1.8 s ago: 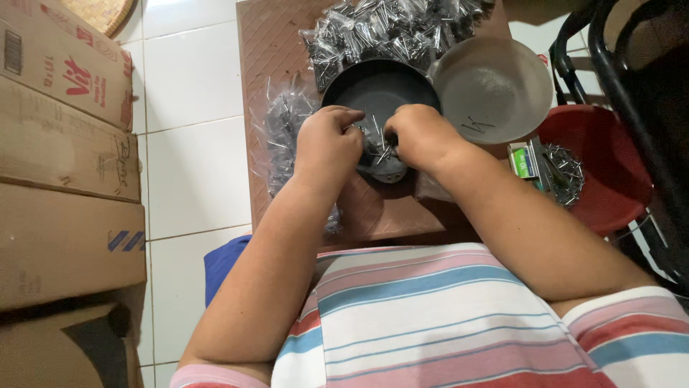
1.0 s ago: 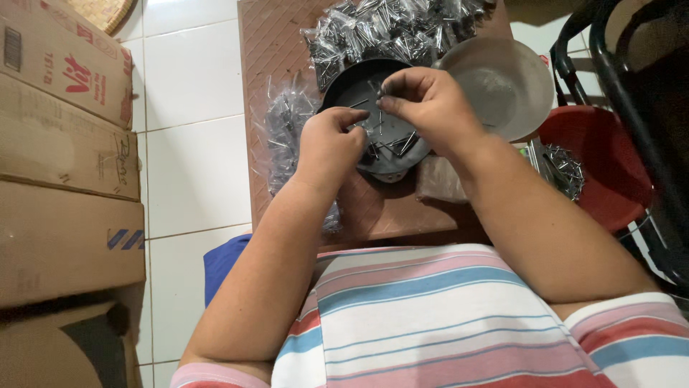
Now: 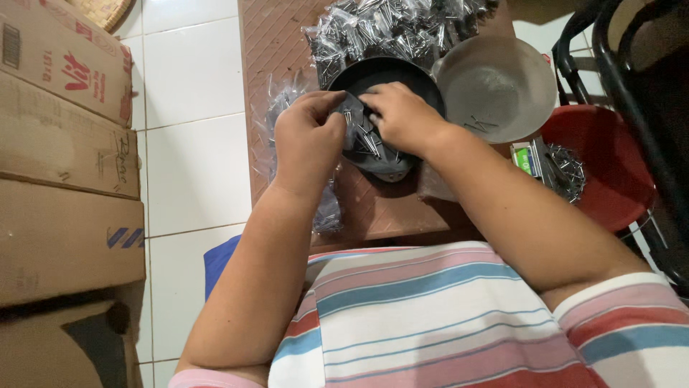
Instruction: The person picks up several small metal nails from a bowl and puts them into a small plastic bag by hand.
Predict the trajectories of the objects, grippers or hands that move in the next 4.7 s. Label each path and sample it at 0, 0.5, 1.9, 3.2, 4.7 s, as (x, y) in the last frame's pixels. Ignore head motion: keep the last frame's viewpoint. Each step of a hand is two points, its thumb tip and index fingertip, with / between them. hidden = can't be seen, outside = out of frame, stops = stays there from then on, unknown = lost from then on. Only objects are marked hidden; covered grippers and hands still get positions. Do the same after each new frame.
small clear plastic bag: (351, 116) (352, 121) (357, 134) (359, 136) (363, 135)
small bunch of metal nails: (371, 140) (368, 134) (390, 144) (387, 144) (389, 138)
left hand: (331, 119)/(343, 92) (334, 121)/(346, 97) (342, 127)/(351, 105) (344, 127)/(353, 105) (348, 128)/(356, 105)
right hand: (370, 116)/(358, 102) (378, 140)/(374, 128) (391, 127)/(389, 117) (410, 129)/(402, 135) (390, 152)/(394, 129)

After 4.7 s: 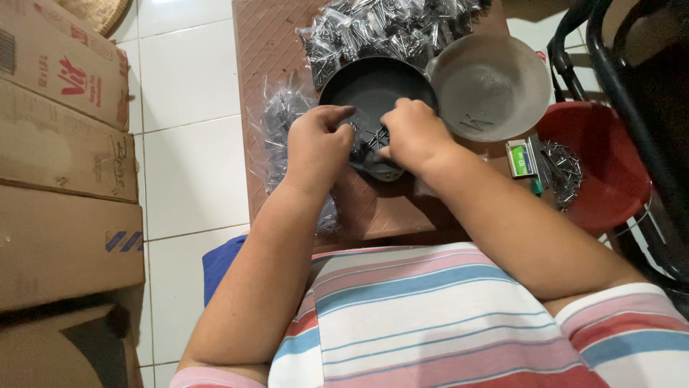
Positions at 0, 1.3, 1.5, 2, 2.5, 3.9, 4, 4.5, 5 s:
small clear plastic bag: (357, 135) (358, 131) (358, 130) (356, 134) (354, 133) (342, 120) (343, 120) (347, 123) (349, 128)
small bunch of metal nails: (379, 138) hidden hidden (387, 126) (390, 129) (368, 127) (376, 124) (380, 126) (391, 133)
left hand: (343, 128)/(350, 105) (344, 132)/(360, 111) (345, 132)/(357, 111) (342, 132)/(351, 110) (340, 129)/(350, 107) (329, 127)/(338, 99) (328, 127)/(339, 100) (332, 128)/(342, 102) (334, 131)/(346, 107)
right hand: (385, 152)/(389, 129) (370, 115)/(351, 110) (378, 114)/(358, 113) (407, 120)/(387, 123) (406, 112)/(409, 129) (369, 118)/(374, 100) (381, 108)/(386, 103) (388, 107)/(394, 116) (366, 80)/(366, 81)

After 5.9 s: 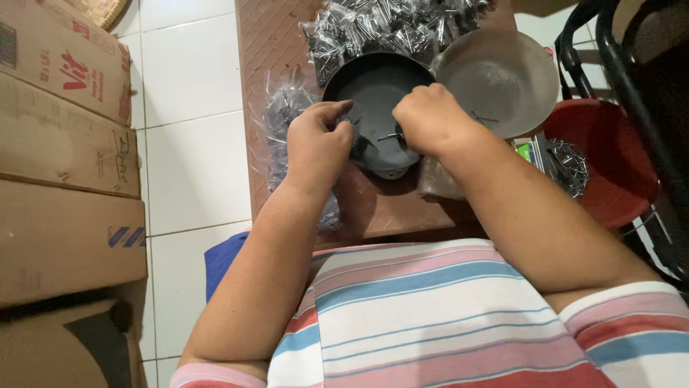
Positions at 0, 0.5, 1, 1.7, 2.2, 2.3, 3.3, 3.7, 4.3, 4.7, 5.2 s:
small clear plastic bag: (355, 127) (354, 127) (355, 126) (353, 127) (354, 124) (357, 126) (382, 142) (378, 150) (305, 170) (288, 209) (287, 214)
small bunch of metal nails: (395, 135) (395, 105) hidden hidden hidden hidden hidden hidden hidden hidden hidden
left hand: (340, 125)/(349, 101) (339, 128)/(349, 105) (339, 128)/(350, 105) (338, 126)/(346, 100) (339, 128)/(354, 105) (344, 130)/(361, 107) (394, 155)/(388, 137) (396, 169)/(391, 131) (319, 175)/(313, 183) (291, 204)/(288, 204) (302, 221)/(266, 198)
right hand: (405, 129)/(412, 132) (395, 115)/(397, 106) (362, 103)/(354, 86) (384, 115)/(379, 98) (382, 115)/(354, 111) (378, 131)/(354, 116) (398, 140)/(405, 138) (383, 147)/(378, 155) (375, 159)/(372, 141) (460, 144)/(461, 132) (493, 160)/(493, 143)

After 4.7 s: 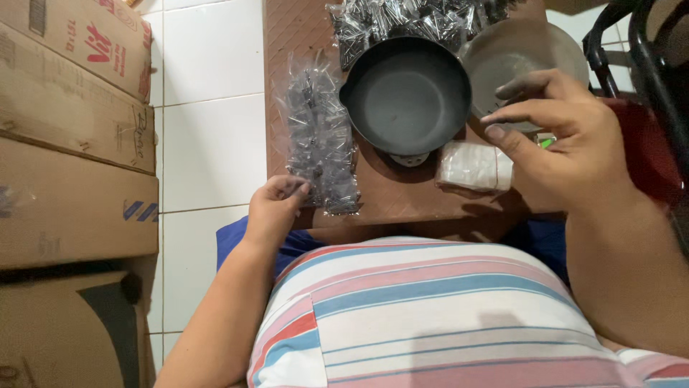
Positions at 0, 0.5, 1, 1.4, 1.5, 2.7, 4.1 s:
left hand: (307, 186)/(305, 185) (318, 203)/(283, 178) (239, 233)/(228, 234) (251, 239)/(248, 229) (250, 240)/(249, 231) stops
right hand: (489, 127)/(491, 115) (519, 148)/(520, 131) (654, 168)/(653, 158) (558, 189)/(565, 157) (554, 185)/(563, 154) (559, 171)/(570, 156) (570, 177)/(578, 163)

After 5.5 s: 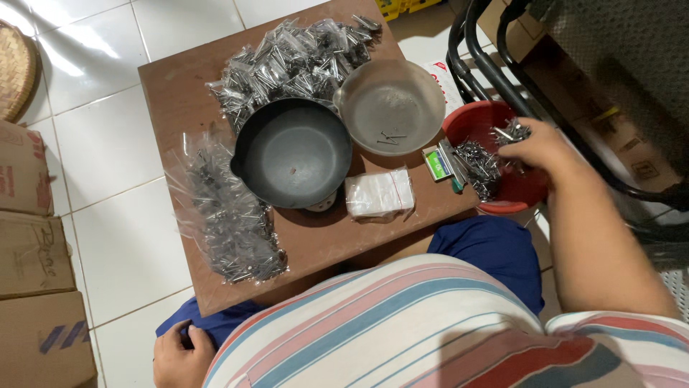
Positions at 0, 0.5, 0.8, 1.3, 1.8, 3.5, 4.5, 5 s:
handful of metal nails: (512, 134) (503, 74) (409, 85) (386, 110) (384, 119) stops
right hand: (502, 154)/(502, 133) (494, 109)/(490, 77) (408, 105)/(407, 61) (387, 122)/(379, 97) (487, 83)/(491, 61) (459, 188)/(461, 164) (458, 189)/(460, 178) (457, 190)/(460, 181)

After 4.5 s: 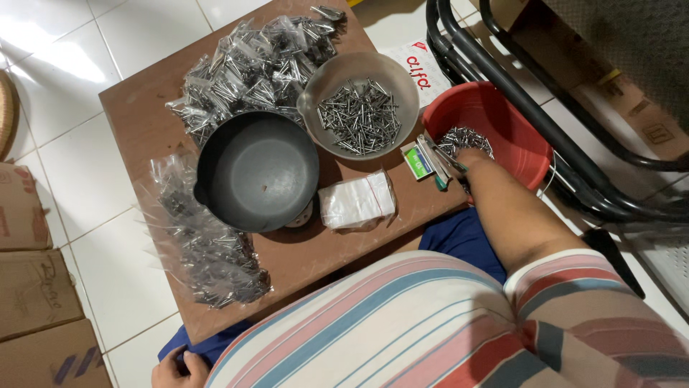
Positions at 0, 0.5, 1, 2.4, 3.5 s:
handful of metal nails: hidden hidden (463, 154) (498, 115) (363, 77)
right hand: (452, 176)/(454, 162) (450, 177)/(453, 166) (456, 165)/(467, 149) (483, 130)/(488, 113) (358, 98)/(360, 60)

